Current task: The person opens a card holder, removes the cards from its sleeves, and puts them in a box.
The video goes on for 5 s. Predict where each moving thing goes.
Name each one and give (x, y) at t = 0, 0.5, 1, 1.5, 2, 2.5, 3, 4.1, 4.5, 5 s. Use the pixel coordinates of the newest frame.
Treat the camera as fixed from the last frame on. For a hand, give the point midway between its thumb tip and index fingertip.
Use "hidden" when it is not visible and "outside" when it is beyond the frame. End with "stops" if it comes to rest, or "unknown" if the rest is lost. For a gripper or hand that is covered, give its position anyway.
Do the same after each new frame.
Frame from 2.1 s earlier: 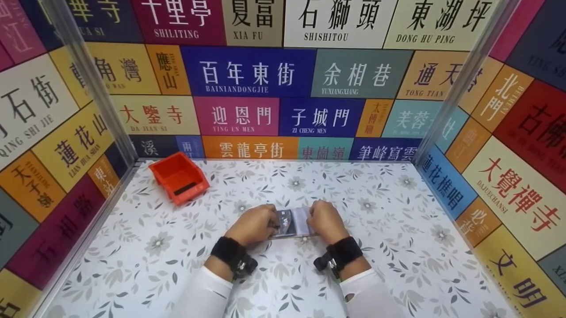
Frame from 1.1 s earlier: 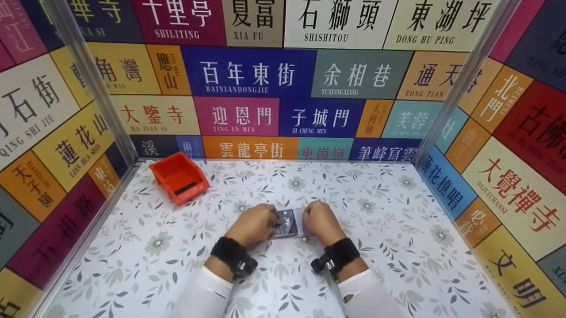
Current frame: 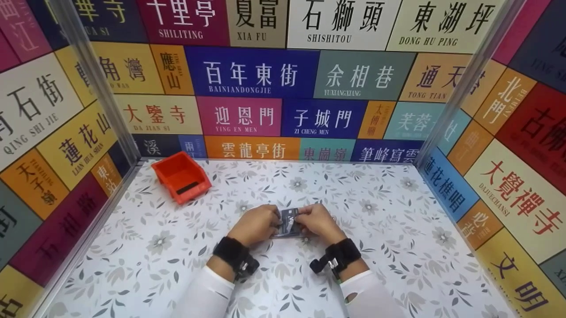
black VIP card: (288, 222) (290, 222) (304, 218) (303, 210) (294, 204) (291, 205) (285, 201) (241, 180) (206, 173) hidden
left hand: (283, 225) (284, 225) (283, 224) (285, 215) (289, 197) (292, 199) (287, 194) (243, 179) (208, 172) (198, 179)
right hand: (301, 213) (301, 212) (313, 209) (314, 202) (306, 200) (303, 201) (301, 202) (313, 222) stops

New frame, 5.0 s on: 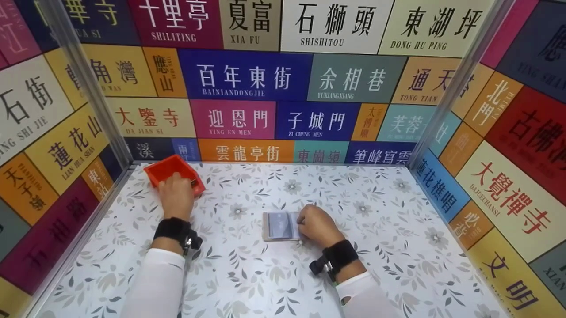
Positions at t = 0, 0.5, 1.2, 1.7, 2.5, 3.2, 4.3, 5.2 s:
left hand: (192, 182) (195, 187) (225, 180) (267, 200) (283, 221) (282, 222) (281, 224) (278, 228)
right hand: (305, 222) (305, 221) (305, 221) (305, 221) (305, 222) (305, 221) (298, 215) (306, 206)

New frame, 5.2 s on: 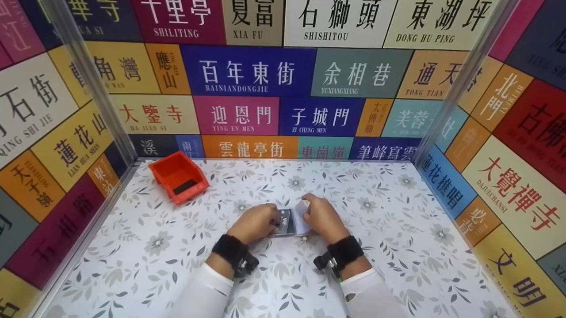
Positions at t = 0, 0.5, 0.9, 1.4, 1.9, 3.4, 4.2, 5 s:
black VIP card: (283, 222) (283, 222) (283, 222) (287, 220) (288, 218) (295, 201) (291, 200) (276, 191)
left hand: (282, 225) (283, 224) (281, 223) (285, 223) (284, 223) (284, 202) (292, 195) (278, 187)
right hand: (310, 202) (314, 209) (303, 211) (301, 210) (297, 211) (307, 200) (301, 198) (301, 206)

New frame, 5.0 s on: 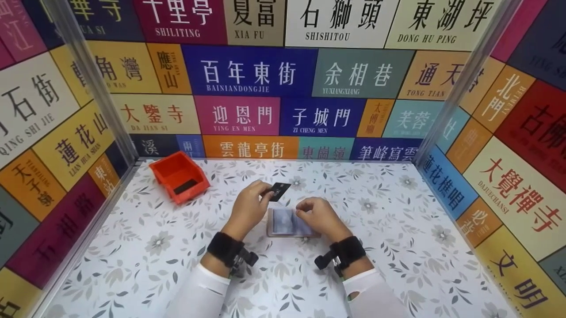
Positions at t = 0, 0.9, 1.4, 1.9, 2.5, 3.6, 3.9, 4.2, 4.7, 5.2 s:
black VIP card: (277, 191) (223, 175) (192, 180) (195, 181) hidden (183, 184) stops
left hand: (279, 187) (228, 173) (192, 177) (193, 181) (206, 180) (289, 207) (287, 216) stops
right hand: (301, 207) (308, 219) stops

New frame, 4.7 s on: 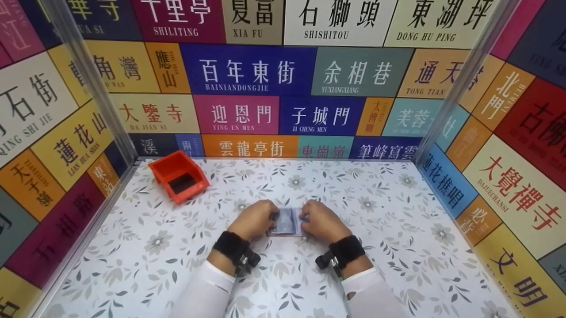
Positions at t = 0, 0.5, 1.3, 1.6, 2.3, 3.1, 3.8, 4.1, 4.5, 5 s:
right hand: (308, 218) (307, 218) (293, 218) (297, 219) (315, 208) (301, 211) stops

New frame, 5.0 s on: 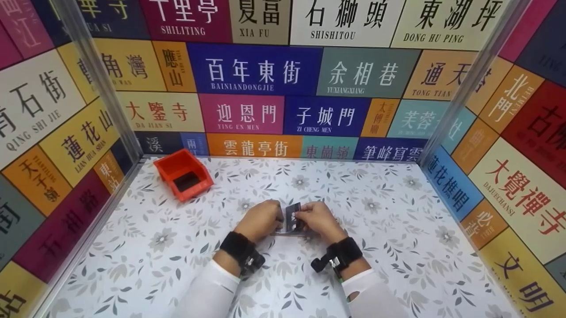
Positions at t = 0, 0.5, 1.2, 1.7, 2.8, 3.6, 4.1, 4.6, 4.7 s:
black VIP card: (294, 216) (304, 205) (295, 200) (293, 200) (224, 174) (199, 178) (189, 177) (185, 181) (185, 181)
left hand: (286, 220) (287, 211) (297, 195) (295, 195) (233, 171) (200, 176) (204, 182) (222, 174) (229, 175)
right hand: (302, 210) (314, 201) (305, 198) (304, 200) (311, 219) stops

